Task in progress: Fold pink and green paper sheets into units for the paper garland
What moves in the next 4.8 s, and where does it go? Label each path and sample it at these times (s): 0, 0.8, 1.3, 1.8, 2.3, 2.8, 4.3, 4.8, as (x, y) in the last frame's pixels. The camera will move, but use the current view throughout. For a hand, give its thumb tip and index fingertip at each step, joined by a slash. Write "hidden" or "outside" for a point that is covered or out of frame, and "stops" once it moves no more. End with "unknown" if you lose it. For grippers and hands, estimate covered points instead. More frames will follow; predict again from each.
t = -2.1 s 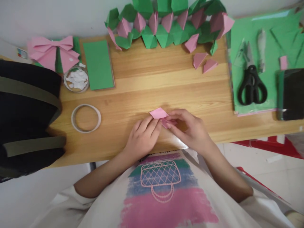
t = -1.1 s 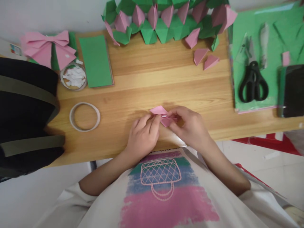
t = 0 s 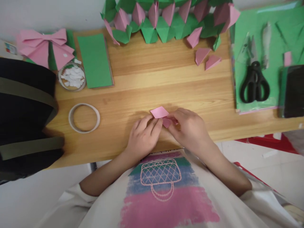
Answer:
left hand: (158, 127)/(161, 120) (158, 128)/(163, 119) (158, 128)/(163, 119) (159, 127)/(163, 119) (156, 128)/(162, 119) (142, 117)/(143, 110) unknown
right hand: (167, 120)/(168, 122) (168, 124)/(164, 123) (171, 126)/(165, 123) (166, 125)/(163, 118) (166, 126)/(166, 119) (175, 124)/(171, 124) unknown

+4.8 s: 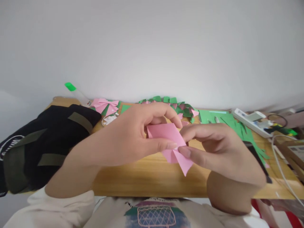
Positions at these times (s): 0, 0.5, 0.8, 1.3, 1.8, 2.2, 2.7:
pink folded paper unit: (171, 143) (178, 143) (182, 148) stops
left hand: (173, 140)/(180, 131) (176, 131)/(174, 139) (181, 126)/(172, 139) (187, 134)/(165, 144) unknown
right hand: (177, 148)/(180, 158) (178, 140)/(180, 148) (179, 139)/(179, 148) (184, 141)/(184, 151) (184, 142)/(184, 151) (187, 140)/(188, 152) (186, 142)/(190, 153)

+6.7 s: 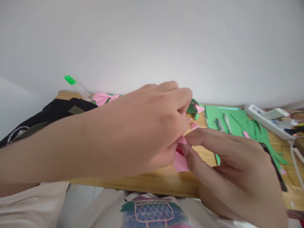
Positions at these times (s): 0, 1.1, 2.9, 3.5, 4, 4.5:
pink folded paper unit: (181, 155) (181, 143) (174, 129) (176, 115) (175, 122) (176, 117)
left hand: (186, 141)/(164, 144) (131, 125)/(130, 132) unknown
right hand: (185, 144)/(185, 161) (195, 142)/(201, 163) (185, 129)/(192, 145) (182, 119)/(181, 129) (179, 116)/(180, 132) (177, 119)/(176, 116)

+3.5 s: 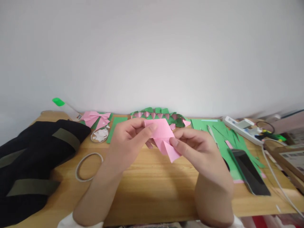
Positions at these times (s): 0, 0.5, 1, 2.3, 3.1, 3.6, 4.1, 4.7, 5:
pink folded paper unit: (163, 137) (163, 142) (164, 137) (166, 131) (164, 129) (166, 133) (168, 144) (165, 139) (165, 139)
left hand: (157, 124)/(160, 133) (160, 130)/(164, 140) (162, 132)/(165, 137) (166, 134)/(171, 134) (162, 130)/(167, 124) (161, 132)/(168, 125) (156, 137)/(170, 141) (166, 135)/(169, 132) (165, 136)/(168, 132)
right hand: (169, 140)/(169, 148) (166, 137)/(169, 151) (165, 140)/(164, 137) (173, 129)/(172, 146) (173, 132)/(171, 128) (174, 131)/(174, 125) (179, 133)/(175, 134) (174, 132)/(171, 120) (169, 139)/(168, 124)

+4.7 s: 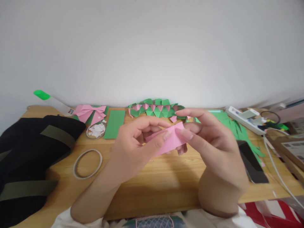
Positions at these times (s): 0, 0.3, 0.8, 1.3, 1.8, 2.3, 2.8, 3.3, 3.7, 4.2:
pink folded paper unit: (170, 139) (170, 138) (169, 139) (169, 140) (170, 146) (171, 145) (171, 148) (172, 149) (172, 149) (172, 144)
left hand: (171, 133)/(175, 130) (170, 134)/(173, 130) (170, 136)/(174, 133) (171, 135)/(175, 133) (172, 135)/(169, 147) (173, 138)/(173, 146) (172, 139)/(174, 149) (172, 141)/(176, 149) (169, 141)/(173, 149) (172, 134)/(172, 143)
right hand: (181, 130)/(177, 115) (175, 138)/(173, 120) (171, 144)/(172, 120) (168, 146)/(172, 119) (169, 150)/(168, 121) (172, 147)/(171, 126) (178, 140)/(175, 139) (178, 141)/(178, 145) (179, 142)/(179, 148) (179, 134)/(180, 140)

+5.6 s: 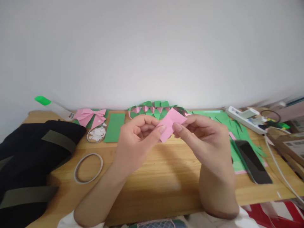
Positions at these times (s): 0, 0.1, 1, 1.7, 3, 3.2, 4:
pink folded paper unit: (170, 124) (170, 124) (172, 132) (172, 129) (166, 134) (170, 144) (173, 157)
left hand: (166, 127)/(162, 127) (170, 130)/(166, 128) (168, 131)/(167, 128) (168, 133)/(170, 122) (153, 129)/(156, 127) (157, 138)/(171, 143) (171, 140)/(164, 135)
right hand: (173, 127)/(175, 133) (174, 126)/(175, 130) (196, 118)/(178, 138) (181, 127)/(181, 146) (188, 142)/(187, 144) (181, 134)/(186, 130) (176, 138)/(178, 123)

